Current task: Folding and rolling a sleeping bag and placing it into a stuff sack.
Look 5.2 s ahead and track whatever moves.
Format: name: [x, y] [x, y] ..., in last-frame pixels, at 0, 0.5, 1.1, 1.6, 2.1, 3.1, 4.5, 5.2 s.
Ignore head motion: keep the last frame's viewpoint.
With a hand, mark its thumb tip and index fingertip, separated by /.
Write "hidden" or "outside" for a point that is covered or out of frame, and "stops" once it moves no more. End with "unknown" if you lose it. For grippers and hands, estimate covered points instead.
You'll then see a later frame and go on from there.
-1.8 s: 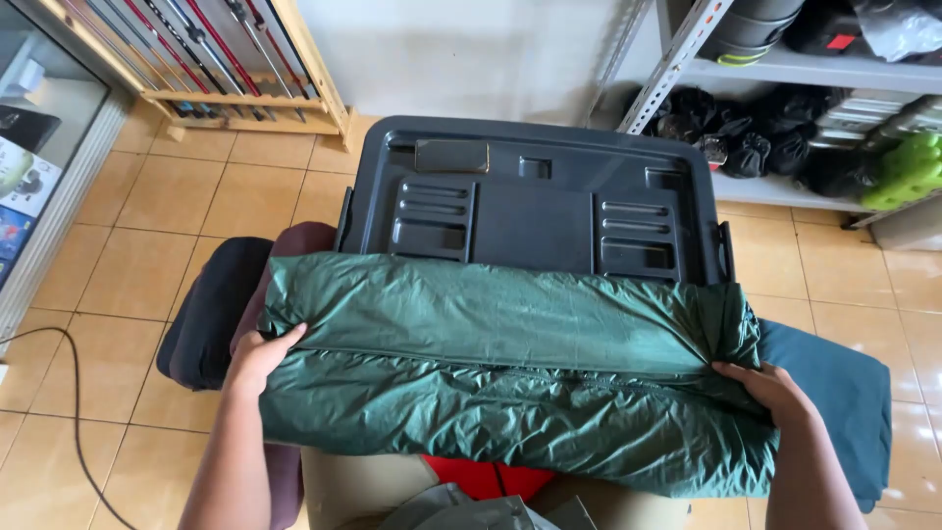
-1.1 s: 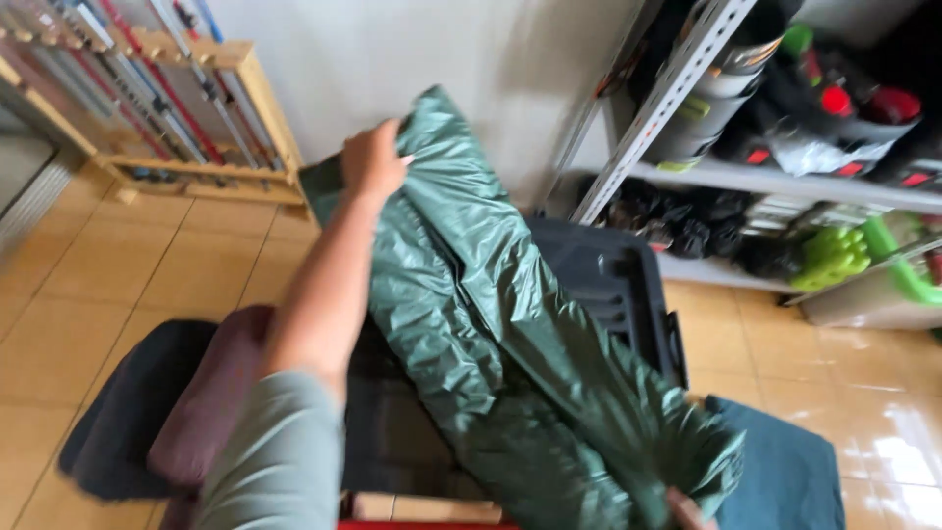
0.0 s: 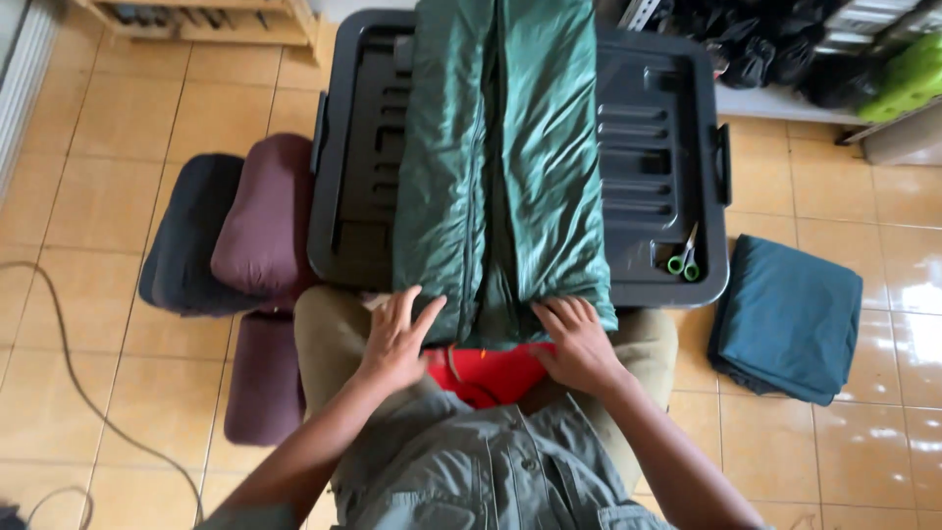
green sleeping bag: [500, 169] [507, 181] [510, 179] [507, 165] [510, 149] [510, 135] stops
left hand: [436, 351]/[440, 297] [476, 360]/[486, 302] [469, 305]/[485, 296] [500, 321]/[530, 278] [521, 309]/[507, 262] [522, 241]/[492, 259] [509, 240]/[483, 241] [512, 287]/[483, 256]
right hand: [535, 347]/[535, 306] [510, 353]/[518, 306] [519, 310]/[504, 283] [525, 287]/[513, 283] [532, 291]/[511, 269] [534, 235]/[554, 213] [545, 297]/[530, 248] [539, 307]/[524, 255]

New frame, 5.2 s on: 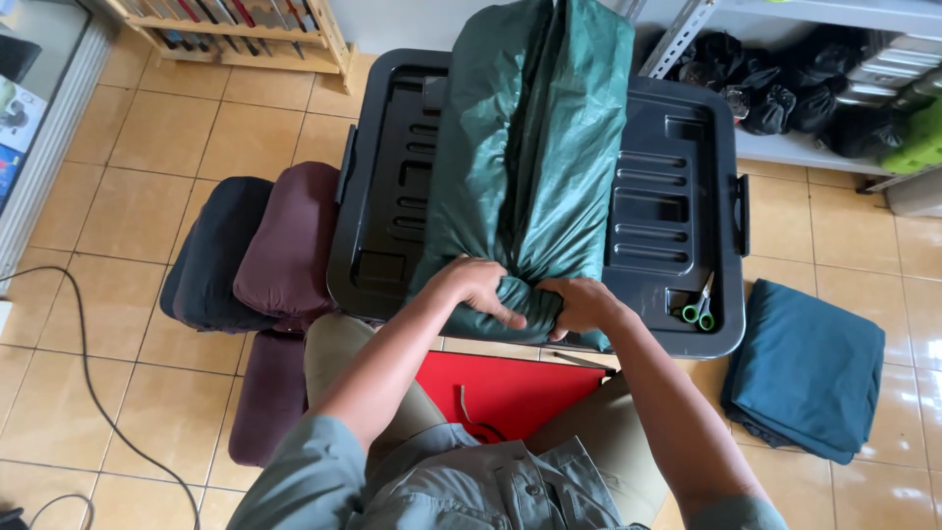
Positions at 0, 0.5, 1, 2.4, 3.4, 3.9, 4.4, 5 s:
green sleeping bag: [527, 177] [522, 177] [529, 173] [535, 151] [532, 187] [535, 206] [534, 209] [524, 213]
left hand: [524, 320]/[497, 287] [516, 326]/[528, 266] [470, 306]/[481, 266] [466, 272]/[481, 214] [476, 298]/[479, 260] [532, 271]/[486, 259] [534, 319]/[509, 276] [532, 325]/[519, 245]
right hand: [550, 341]/[537, 288] [553, 329]/[539, 278] [559, 310]/[542, 266] [557, 287]/[556, 215] [583, 319]/[568, 256] [582, 342]/[567, 276] [565, 313]/[563, 271] [527, 268]/[516, 267]

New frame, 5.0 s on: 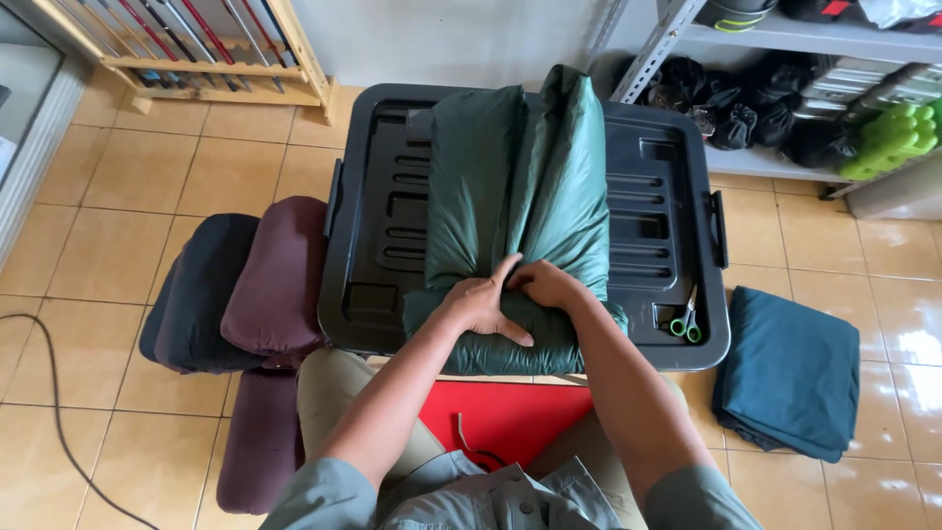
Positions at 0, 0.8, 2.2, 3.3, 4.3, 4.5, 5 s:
left hand: [533, 347]/[514, 268] [531, 324]/[509, 285] [529, 289]/[516, 266] [525, 278]/[511, 263] [514, 252]/[504, 218] stops
right hand: [521, 289]/[509, 289] [543, 356]/[549, 293] [461, 167]/[488, 114] [469, 173]/[484, 139] [474, 176]/[485, 141] [474, 176]/[485, 139] [459, 156]/[480, 112]

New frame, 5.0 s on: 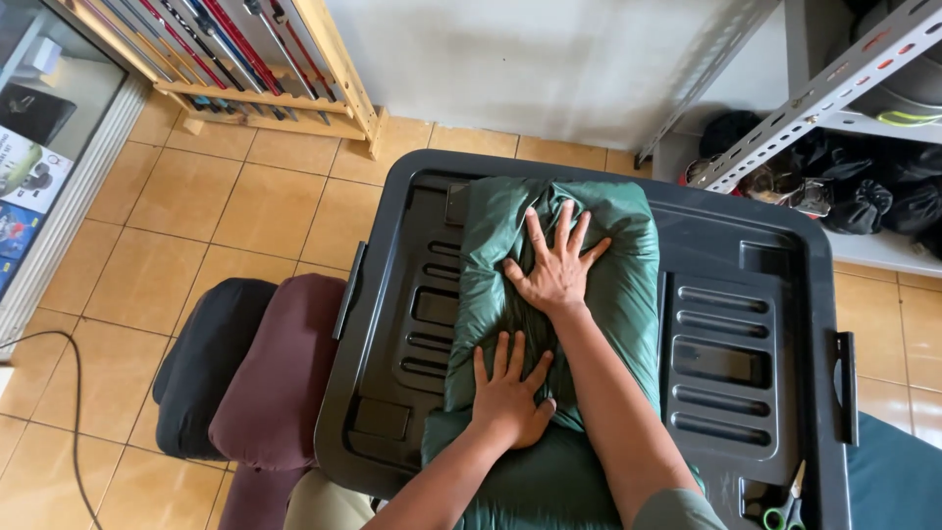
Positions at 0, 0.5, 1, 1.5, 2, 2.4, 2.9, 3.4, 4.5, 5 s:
green sleeping bag: [553, 365] [556, 361] [551, 372] [562, 374] [561, 374] [565, 377] [559, 383] [565, 397] [561, 381] [562, 382]
left hand: [557, 398]/[548, 352] [556, 398]/[549, 354] [553, 399]/[550, 353] [560, 403]/[554, 355] [557, 404]/[553, 355] [556, 402]/[555, 353] [547, 415]/[552, 369] [555, 405]/[540, 384] [515, 505]/[528, 393] [495, 522]/[536, 408]
right hand: [501, 259]/[533, 207] [501, 253]/[529, 211] [503, 259]/[532, 213] [554, 369]/[564, 304] [555, 369]/[566, 307] outside/[554, 488] outside/[560, 468] outside/[560, 438] [600, 509]/[590, 421] [625, 507]/[624, 405]

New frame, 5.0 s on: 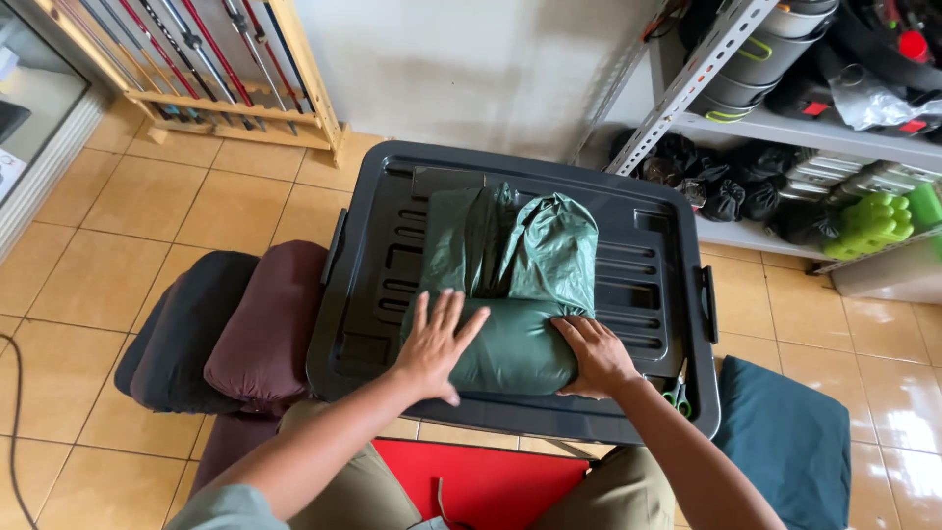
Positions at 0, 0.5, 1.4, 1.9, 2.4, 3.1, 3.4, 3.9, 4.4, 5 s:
green sleeping bag: [506, 297] [513, 339] [507, 334] [503, 340] [506, 337] stops
left hand: [459, 403]/[487, 308] [437, 395]/[474, 330] [534, 340]/[489, 301] [534, 338]/[513, 317] [535, 327]/[509, 320] [534, 324]/[501, 315] stops
right hand: [560, 399]/[554, 318] [566, 405]/[561, 348] [523, 302]/[536, 301] [492, 301]/[502, 306] [497, 307]/[478, 284] [485, 311]/[466, 287] [486, 310]/[468, 287] [513, 314]/[497, 272] [532, 335]/[523, 293] [532, 352]/[536, 294]

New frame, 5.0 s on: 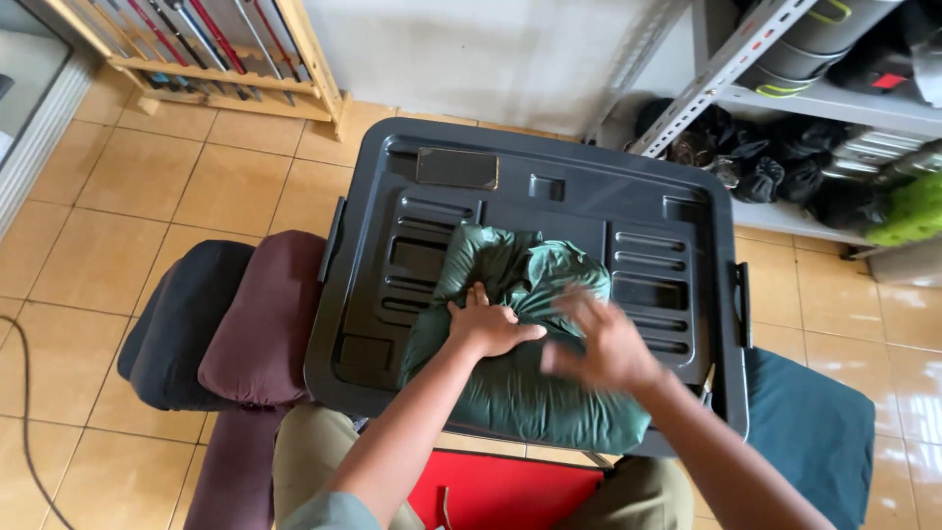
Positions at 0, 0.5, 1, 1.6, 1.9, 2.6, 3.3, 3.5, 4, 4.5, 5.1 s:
green sleeping bag: [523, 346] [525, 337] [526, 364] [521, 351] [521, 342] [526, 322] [527, 320] [525, 336] [528, 369] [529, 357] [532, 354]
left hand: [546, 328]/[514, 317] [543, 324]/[502, 305] [536, 345]/[499, 321] [528, 319]/[505, 312] [538, 366]/[510, 313] [536, 297]/[507, 276] [542, 268]/[507, 268] [540, 288]/[505, 288] [540, 318]/[502, 320] [506, 274]/[494, 279] [470, 340]/[426, 332]
right hand: [544, 363]/[550, 301] [560, 425]/[533, 363] [571, 443]/[533, 361] [567, 416]/[532, 336] [571, 387]/[533, 310] [552, 348]/[564, 288] [550, 318]/[564, 271] [548, 334]/[562, 286] [546, 361]/[557, 316] [515, 349]/[529, 299] [521, 344]/[536, 297]

